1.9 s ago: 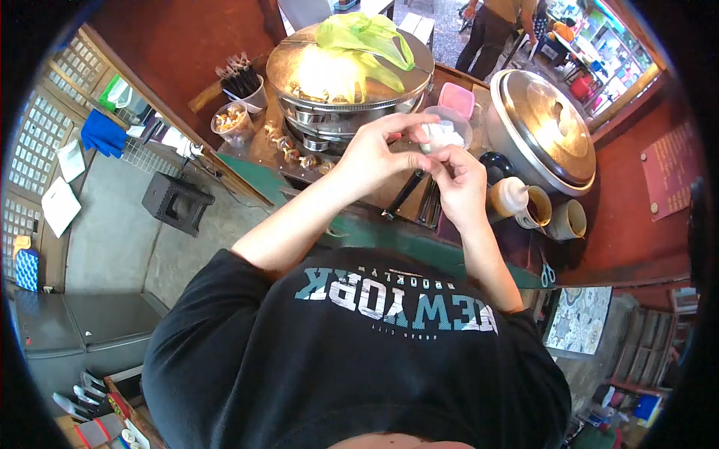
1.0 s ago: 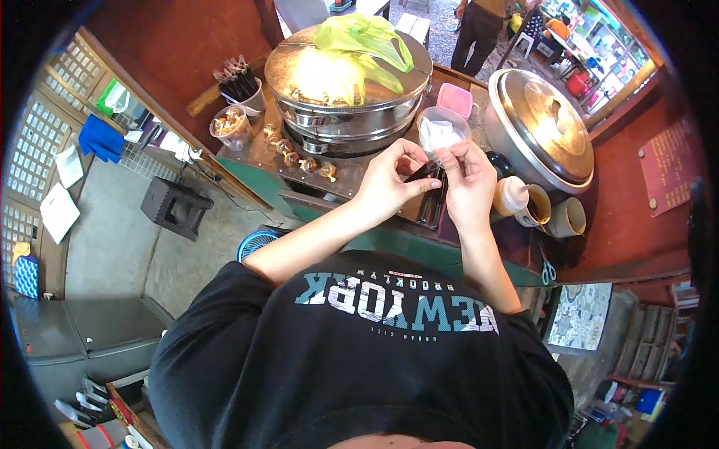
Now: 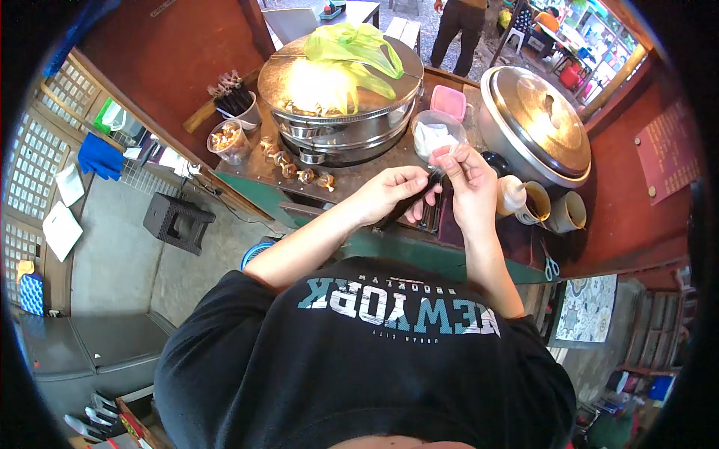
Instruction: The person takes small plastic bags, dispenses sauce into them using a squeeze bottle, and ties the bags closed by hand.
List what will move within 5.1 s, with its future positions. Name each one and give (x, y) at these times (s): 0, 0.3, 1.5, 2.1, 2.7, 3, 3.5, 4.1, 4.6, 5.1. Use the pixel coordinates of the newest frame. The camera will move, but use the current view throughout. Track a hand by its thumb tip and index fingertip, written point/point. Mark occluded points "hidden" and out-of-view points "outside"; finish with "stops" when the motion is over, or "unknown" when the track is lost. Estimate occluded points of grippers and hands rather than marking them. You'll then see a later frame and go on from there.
slim plastic bag filled with dark sauce: (409, 202) (419, 189) (428, 198) (421, 213) (427, 206) (408, 205) (393, 169) (425, 207) (413, 201) (416, 188)
left hand: (426, 180)/(430, 188) (431, 189)/(428, 185) (416, 173)/(427, 163) (401, 177)/(401, 176) (388, 160)/(384, 157) (403, 147)/(397, 150) (426, 178)/(428, 184) (423, 187)/(420, 182) (417, 175)/(418, 180) (417, 168)/(417, 168)
right hand: (442, 157)/(441, 161) (447, 155)/(445, 160) (427, 175)/(427, 177) (406, 190)/(412, 187) (422, 169)/(421, 165) (413, 161)/(414, 161) (426, 166)/(427, 169) (426, 173)/(428, 176) (425, 182)/(424, 179) (425, 176)/(430, 171)

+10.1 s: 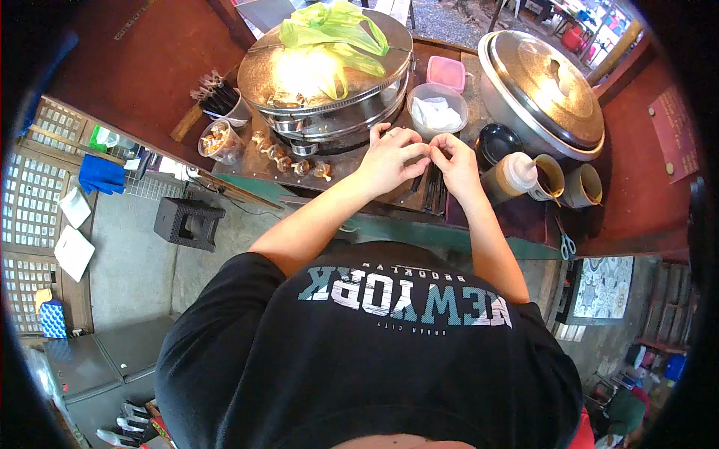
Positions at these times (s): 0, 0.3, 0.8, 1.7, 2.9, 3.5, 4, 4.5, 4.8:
slim plastic bag filled with dark sauce: (418, 180) (417, 177) (416, 182) (417, 181) (418, 191) (424, 198) (425, 194) (412, 193) (424, 203)
left hand: (421, 162)/(424, 155) (424, 155)/(419, 150) (423, 156)/(418, 152) (427, 159)/(422, 152) (437, 153)/(437, 154) (444, 160)/(443, 161) (442, 153)/(450, 154) (439, 157)/(442, 155) (442, 162)/(440, 158)
right hand: (430, 148)/(430, 147) (429, 147)/(429, 146) (429, 148)/(432, 145) (433, 144)/(435, 137) (440, 145)/(440, 145) (449, 148)/(451, 151) (435, 148)/(432, 135) (438, 142)/(435, 140) (440, 145)/(439, 141)

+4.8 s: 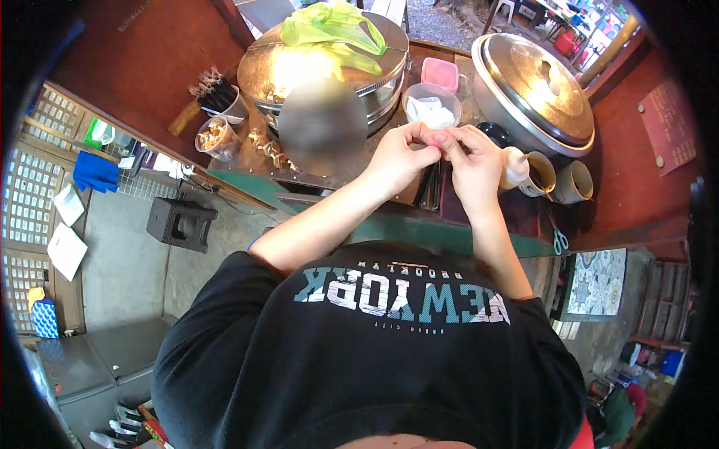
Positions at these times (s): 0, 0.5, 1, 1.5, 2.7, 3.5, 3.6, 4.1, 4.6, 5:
slim plastic bag filled with dark sauce: (425, 182) (425, 179) (425, 181) (414, 188) (424, 174) (409, 170) stops
empty clear plastic bag: hidden hidden hidden hidden hidden hidden hidden (434, 139) (432, 153) (434, 159)
left hand: (439, 152)/(436, 149) (438, 150)/(435, 150) (441, 151)/(438, 155) (441, 150)/(436, 155) (434, 140)/(427, 138) (434, 103)/(436, 99) (433, 99)/(437, 93) (432, 129)/(435, 128) (424, 129)/(429, 132) (432, 91)/(431, 88)
right hand: (437, 135)/(436, 132) (439, 136)/(438, 133) (442, 141)/(445, 143) (443, 137)/(446, 140) (458, 200)/(455, 194) (467, 216)/(466, 210) (460, 211)/(459, 203) (427, 149)/(435, 137) (422, 174)/(417, 175) (432, 177)/(428, 180)

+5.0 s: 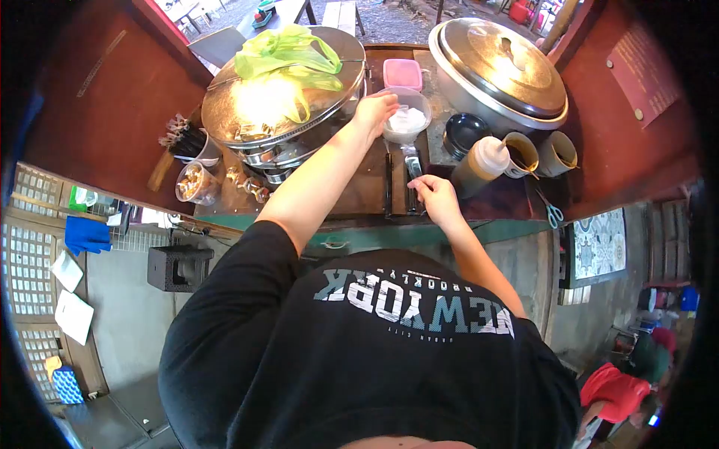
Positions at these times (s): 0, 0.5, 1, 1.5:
empty clear plastic bag: (412, 164) (418, 204) (413, 202) (341, 192)
left hand: (397, 95)/(395, 92) (411, 205)/(410, 205) (402, 209)/(405, 212) (292, 178)/(293, 176)
right hand: (413, 183)/(411, 186) (429, 209)/(430, 210) (428, 187)/(425, 183) (386, 209)/(384, 209)

